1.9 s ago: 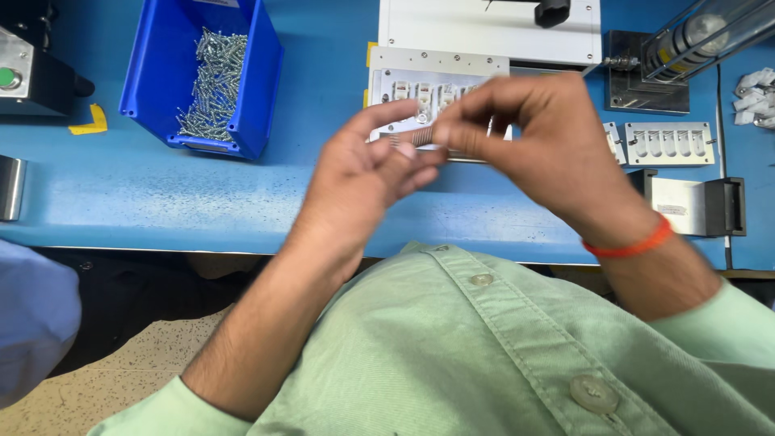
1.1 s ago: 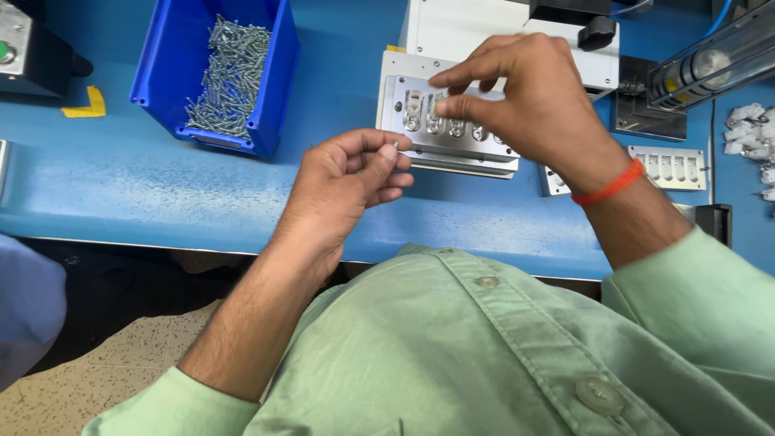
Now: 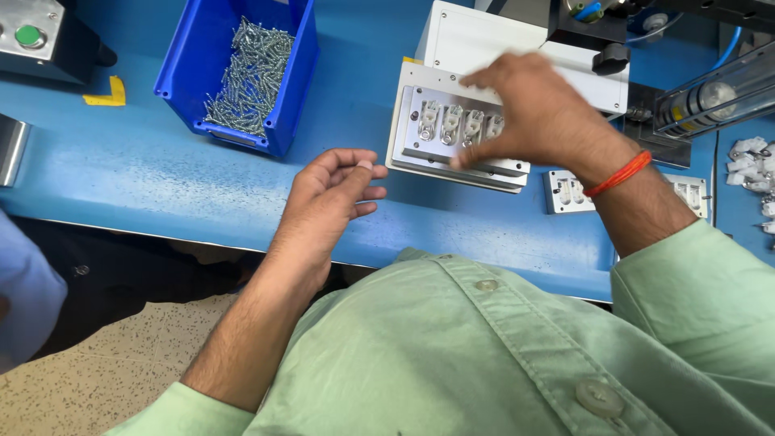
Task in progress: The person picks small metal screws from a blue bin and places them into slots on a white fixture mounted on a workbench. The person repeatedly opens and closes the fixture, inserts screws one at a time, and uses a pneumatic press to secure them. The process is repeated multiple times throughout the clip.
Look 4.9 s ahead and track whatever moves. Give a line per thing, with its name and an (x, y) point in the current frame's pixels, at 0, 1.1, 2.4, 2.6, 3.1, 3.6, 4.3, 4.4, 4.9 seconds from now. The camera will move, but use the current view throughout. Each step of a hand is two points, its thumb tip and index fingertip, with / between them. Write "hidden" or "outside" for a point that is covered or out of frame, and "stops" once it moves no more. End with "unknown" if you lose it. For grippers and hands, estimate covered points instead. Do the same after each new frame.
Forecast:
metal tray loaded with white parts: (470, 127) (202, 63) hidden hidden hidden hidden hidden hidden hidden
handful of small metal screws: hidden hidden hidden (250, 74) (238, 77) (234, 62) (230, 56) (228, 53) (243, 55)
left hand: (368, 165)/(376, 161) (248, 232)/(269, 224) (259, 78)/(256, 75) (248, 60)/(248, 59) (231, 60)/(239, 56) (227, 46)/(237, 42) (219, 37)/(225, 31) (220, 34)/(226, 25) (239, 26)/(251, 12)
right hand: (456, 160)/(467, 85) (220, 90)/(217, 32) (428, 255)/(476, 206) (428, 255)/(475, 207) (428, 253)/(475, 205) (431, 248)/(478, 201) (432, 248)/(477, 201) (430, 247)/(476, 199) (369, 178)/(371, 157)

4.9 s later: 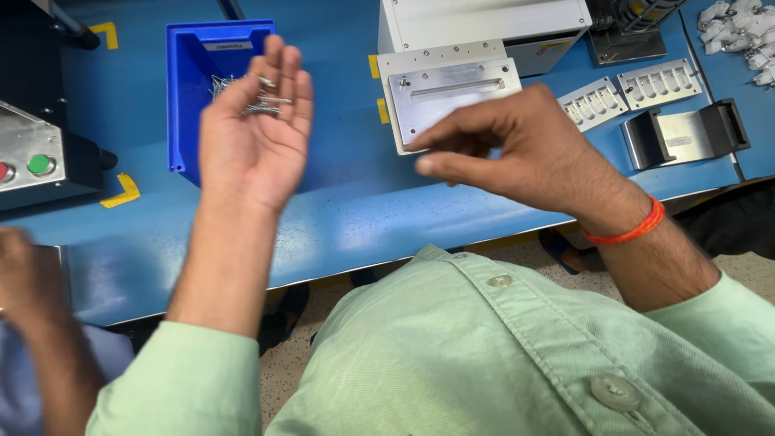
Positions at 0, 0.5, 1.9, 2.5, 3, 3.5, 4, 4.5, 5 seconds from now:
handful of small metal screws: (266, 99) (345, 121) (385, 125) (335, 168) (350, 189) (381, 181) (388, 178) (398, 191) (426, 189)
left hand: (256, 73)/(263, 57) (335, 90)/(347, 76) (387, 112)/(407, 108) (335, 145)/(346, 137) (350, 173)/(365, 168) (385, 164)/(403, 165) (393, 161)/(409, 160) (398, 162)/(421, 171) (424, 173)/(437, 187)
right hand: (431, 173)/(424, 153) (346, 140)/(342, 105) (395, 91)/(394, 86) (401, 163)/(400, 162) (343, 133)/(331, 126) (398, 155)/(390, 143) (409, 158)/(408, 147) (411, 151)/(429, 163) (423, 156)/(449, 184)

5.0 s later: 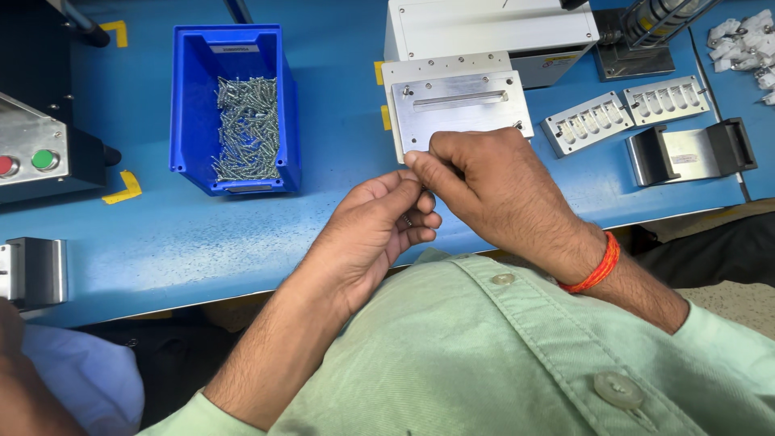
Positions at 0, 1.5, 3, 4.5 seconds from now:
handful of small metal screws: (417, 194) (597, 123) (600, 128) (507, 150)
left hand: (415, 178)/(428, 192) (598, 115)/(611, 128) (601, 119)/(614, 138) (508, 131)/(517, 135)
right hand: (413, 161)/(440, 189) (628, 134)/(623, 128) (625, 157)/(616, 152) (683, 143)/(694, 111)

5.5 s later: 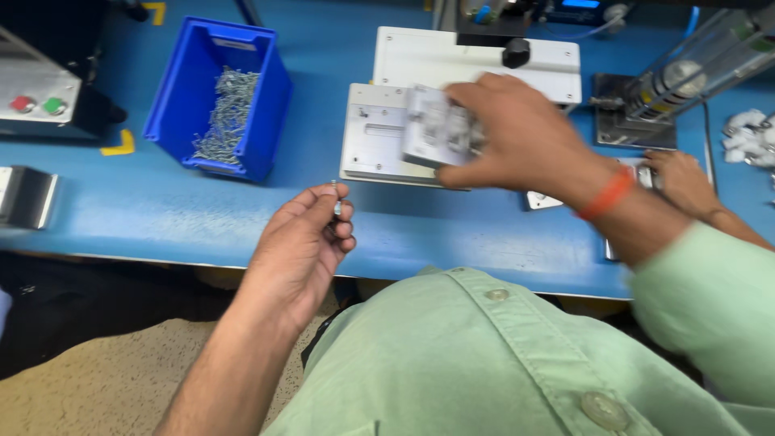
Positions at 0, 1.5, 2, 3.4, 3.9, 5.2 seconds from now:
metal tray loaded with white parts: (460, 128) (398, 133) stops
slotted metal cover plate: (557, 194) (557, 194) (566, 175) (619, 176) stops
slotted metal cover plate: hidden (306, 197) (306, 197) (342, 207) (543, 181) (543, 181)
handful of small metal screws: (337, 206) (315, 230) (329, 213) (274, 231) (333, 211) (324, 194)
left hand: (333, 192)/(346, 192) (309, 212)/(325, 212) (326, 197)/(342, 198) (265, 214)/(285, 215) (329, 195)/(347, 197) (321, 183)/(339, 187)
right hand: (455, 180)/(460, 100) outside (527, 161)/(547, 136) (399, 224)/(395, 201) (536, 199)/(543, 187) (446, 181)/(449, 171)

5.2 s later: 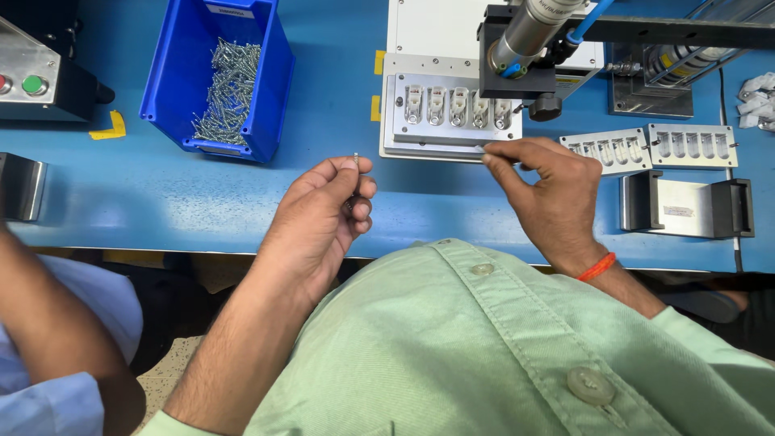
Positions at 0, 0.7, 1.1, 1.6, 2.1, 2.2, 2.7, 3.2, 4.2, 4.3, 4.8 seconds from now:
handful of small metal screws: (356, 176) (369, 176) (371, 178) (376, 181) (396, 185) (396, 182) (405, 178) (484, 159) (437, 146) (457, 139) (482, 154)
left hand: (353, 164)/(372, 167) (364, 162)/(385, 165) (367, 165)/(385, 166) (371, 165)/(389, 169) (391, 166)/(409, 171) (388, 166)/(407, 172) (411, 168)/(429, 178) (490, 162)/(504, 172) (444, 151)/(447, 151) (462, 152)/(464, 149) (493, 169)/(492, 169)
right hand: (485, 158)/(488, 147) (483, 160)/(486, 153) (489, 157)/(491, 149) (535, 147)/(538, 139) (554, 97)/(552, 86) (549, 103)/(548, 89) (559, 101)/(566, 85) (534, 150)/(530, 138) (571, 94)/(573, 79) (540, 126)/(534, 101) (498, 161)/(494, 147)

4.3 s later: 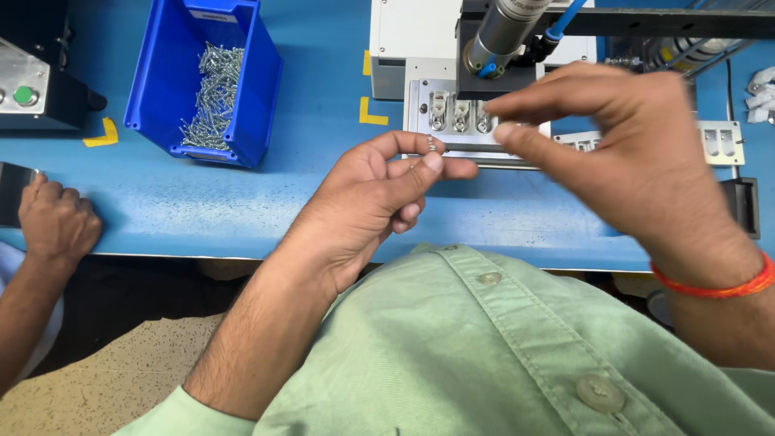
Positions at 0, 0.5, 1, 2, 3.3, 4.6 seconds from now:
handful of small metal screws: (432, 147) (458, 161) (432, 137) (379, 151) (347, 184) hidden
left hand: (437, 160)/(441, 157) (468, 177)/(469, 176) (427, 123)/(431, 130) (377, 153)/(403, 153) (353, 160)/(376, 142) (317, 173)/(332, 169)
right hand: (515, 133)/(508, 107) (471, 169)/(467, 155) (554, 79)/(561, 64) (503, 97)/(505, 92) (416, 88)/(419, 78) (390, 93)/(389, 84)

